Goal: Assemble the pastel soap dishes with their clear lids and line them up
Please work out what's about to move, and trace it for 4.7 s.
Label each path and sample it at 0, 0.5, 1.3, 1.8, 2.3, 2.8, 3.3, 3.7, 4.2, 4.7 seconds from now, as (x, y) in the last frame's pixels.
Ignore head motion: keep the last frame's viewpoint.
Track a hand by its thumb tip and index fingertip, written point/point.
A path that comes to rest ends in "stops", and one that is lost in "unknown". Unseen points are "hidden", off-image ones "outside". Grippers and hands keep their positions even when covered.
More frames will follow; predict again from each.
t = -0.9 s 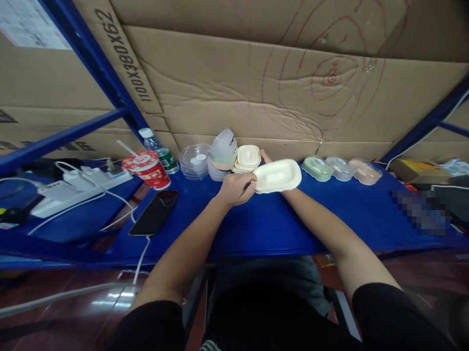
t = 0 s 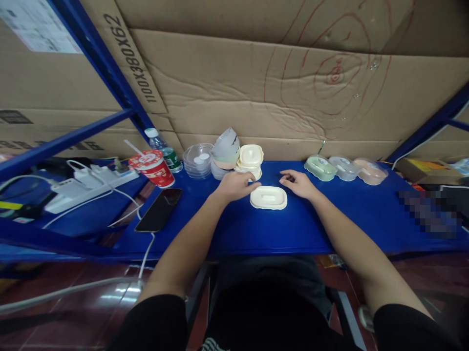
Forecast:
lavender soap dish body: (226, 144) (227, 145) (213, 119) (273, 169) (269, 189) (269, 196) (268, 196) (267, 196) (269, 198) (270, 199)
clear plastic lid: (199, 156) (199, 156) (199, 156) (199, 156) (199, 156) (199, 156) (199, 156) (191, 140) (277, 175) (270, 192)
left hand: (258, 185)/(253, 184) (221, 156)/(216, 147) (220, 153)/(217, 152) (253, 166)/(252, 170) (255, 186)/(257, 185) (251, 178)/(249, 178) (209, 165)/(206, 163) (193, 145)/(191, 148) (255, 166)/(256, 174) (258, 182)/(253, 196)
right hand: (279, 182)/(278, 175) (278, 187)/(276, 179) (279, 183)/(277, 174) (285, 170)/(289, 173) (276, 180)/(290, 195) (274, 189)/(288, 199) (274, 189)/(287, 199) (275, 188)/(287, 196) (286, 176)/(289, 186) (279, 185)/(294, 200)

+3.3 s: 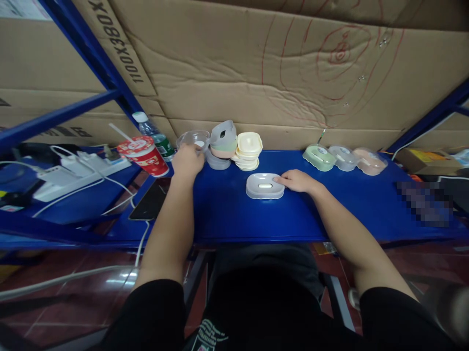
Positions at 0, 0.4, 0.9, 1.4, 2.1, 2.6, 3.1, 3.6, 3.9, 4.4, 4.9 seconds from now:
lavender soap dish body: (265, 185) (265, 185) (266, 187) (267, 188) (264, 185) (266, 184) (265, 182) (265, 183) (265, 183) (266, 183) (298, 163)
clear plastic lid: (193, 142) (183, 124) (274, 162) (267, 180) (264, 178) (266, 177) (265, 176) (265, 176) (265, 176) (266, 177) (297, 157)
left hand: (204, 153)/(201, 151) (186, 130)/(184, 134) (251, 154)/(252, 163) (255, 171)/(250, 185) (252, 170)/(249, 184) (255, 170)/(252, 177) (256, 169)/(249, 178) (257, 170)/(251, 177) (258, 170)/(251, 177) (258, 171)/(252, 179) (263, 178)/(254, 174)
right hand: (272, 179)/(284, 189) (273, 177)/(285, 186) (284, 164)/(287, 175) (276, 174)/(291, 189) (274, 172)/(287, 184) (274, 173)/(289, 182) (271, 173)/(284, 180) (270, 170)/(283, 178) (272, 170)/(283, 180) (271, 184)/(270, 169) (297, 163)/(304, 154)

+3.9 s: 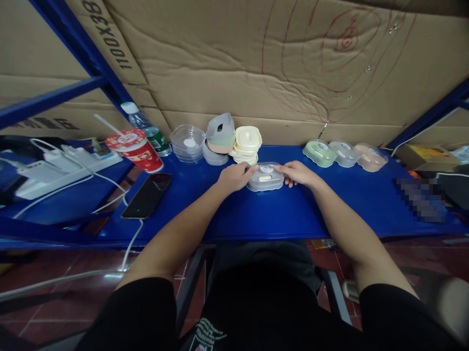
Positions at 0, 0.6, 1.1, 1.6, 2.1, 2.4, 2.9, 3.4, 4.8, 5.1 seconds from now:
lavender soap dish body: (265, 179) (266, 179) (298, 158) (301, 154) (300, 151) (306, 154) stops
clear plastic lid: (265, 173) (266, 173) (298, 152) (301, 149) (300, 147) (306, 149) stops
cream soap dish base: (248, 137) (248, 137) (248, 137) (248, 137) (248, 137) (248, 138) (248, 138) (248, 138) (267, 186) (268, 186)
lavender soap dish body: (221, 128) (221, 128) (221, 128) (221, 128) (221, 128) (221, 128) (221, 128) (221, 128) (218, 121) (214, 115)
left hand: (258, 166)/(250, 173) (258, 167)/(251, 175) (263, 174)/(253, 170) (260, 176)/(254, 170) (247, 158)/(246, 144) (243, 155)/(245, 149) (243, 156)/(244, 151) (242, 156)/(242, 151) (221, 143)/(220, 137) (221, 143)/(220, 141)
right hand: (271, 166)/(283, 177) (271, 181)/(270, 165) (297, 159)/(304, 149) (301, 159)/(305, 147) (291, 158)/(297, 146) (276, 168)/(278, 154) (276, 170)/(277, 157) (275, 172)/(276, 156) (274, 175)/(273, 170) (274, 175)/(273, 170)

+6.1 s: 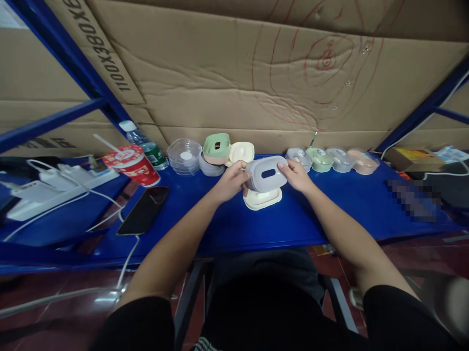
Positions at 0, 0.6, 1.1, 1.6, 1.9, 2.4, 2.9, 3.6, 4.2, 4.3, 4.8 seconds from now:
lavender soap dish body: (267, 174) (264, 193) (264, 193) (264, 193) (263, 193) (264, 194) (264, 194) (267, 195) (265, 189) stops
clear plastic lid: (185, 153) (185, 153) (186, 152) (187, 153) (176, 130) (267, 166) (264, 185) (266, 188) (264, 183) stops
left hand: (254, 173)/(249, 174) (255, 188)/(250, 191) (192, 162)/(192, 155) (191, 161)/(189, 158) (186, 143)/(177, 141) (250, 163)/(247, 165) (253, 178)/(251, 188) (258, 185)/(255, 191) (262, 188)/(254, 186) (264, 192)/(254, 184) (264, 200)/(262, 176)
right hand: (277, 164)/(279, 172) (270, 182)/(282, 190) (269, 182)/(282, 190) (269, 182)/(282, 190) (268, 180)/(282, 187) (282, 164)/(277, 166) (272, 173)/(285, 189) (272, 173)/(274, 178) (272, 173)/(272, 170) stops

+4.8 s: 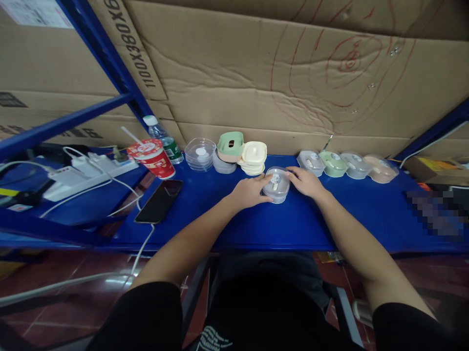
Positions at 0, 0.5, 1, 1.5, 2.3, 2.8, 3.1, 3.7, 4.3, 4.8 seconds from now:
lavender soap dish body: (276, 187) (277, 186) (275, 185) (277, 182) (276, 183) (277, 180) (276, 180) (281, 172) (288, 167) (290, 166)
clear plastic lid: (276, 180) (277, 179) (275, 178) (277, 176) (276, 176) (276, 173) (276, 173) (281, 166) (288, 160) (290, 160)
cream soap dish base: (254, 152) (254, 152) (254, 152) (254, 152) (254, 152) (254, 152) (254, 152) (254, 152) (264, 156) (277, 167)
left hand: (273, 201)/(273, 176) (272, 197)/(274, 176) (270, 193)/(270, 173) (269, 191)/(269, 171) (269, 190)/(270, 174) (266, 187)/(268, 172) (266, 187)/(268, 172) (265, 181)/(263, 164) (257, 172)/(255, 165) (260, 171)/(253, 174)
right hand: (286, 172)/(284, 169) (285, 173)/(283, 167) (278, 192)/(276, 166) (278, 195)/(278, 163) (277, 194)/(280, 161) (274, 193)/(278, 162) (274, 193)/(277, 163) (283, 177)/(284, 164) (282, 175)/(286, 156) (292, 167)/(291, 166)

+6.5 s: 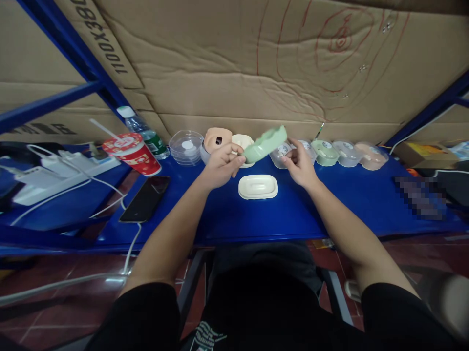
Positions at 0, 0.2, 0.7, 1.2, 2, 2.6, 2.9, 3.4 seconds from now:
green soap dish body: (265, 145) (269, 161) (259, 184) (259, 185) (258, 185) (258, 186) (258, 187) (262, 185)
clear plastic lid: (186, 145) (186, 145) (186, 145) (181, 140) (183, 130) (266, 166) (259, 178) (262, 178)
left hand: (246, 157)/(241, 156) (249, 157)/(245, 161) (247, 174)/(245, 177) (204, 145)/(206, 141) (186, 137)/(178, 133) (251, 156)/(253, 157) (249, 168)/(244, 179) (253, 174)/(247, 182)
right hand: (279, 157)/(282, 143) (282, 158)/(282, 159) (266, 174)/(282, 185) (266, 175)/(281, 184) (268, 175)/(283, 182) (282, 156)/(284, 167) (269, 169)/(281, 181) (269, 172)/(282, 181)

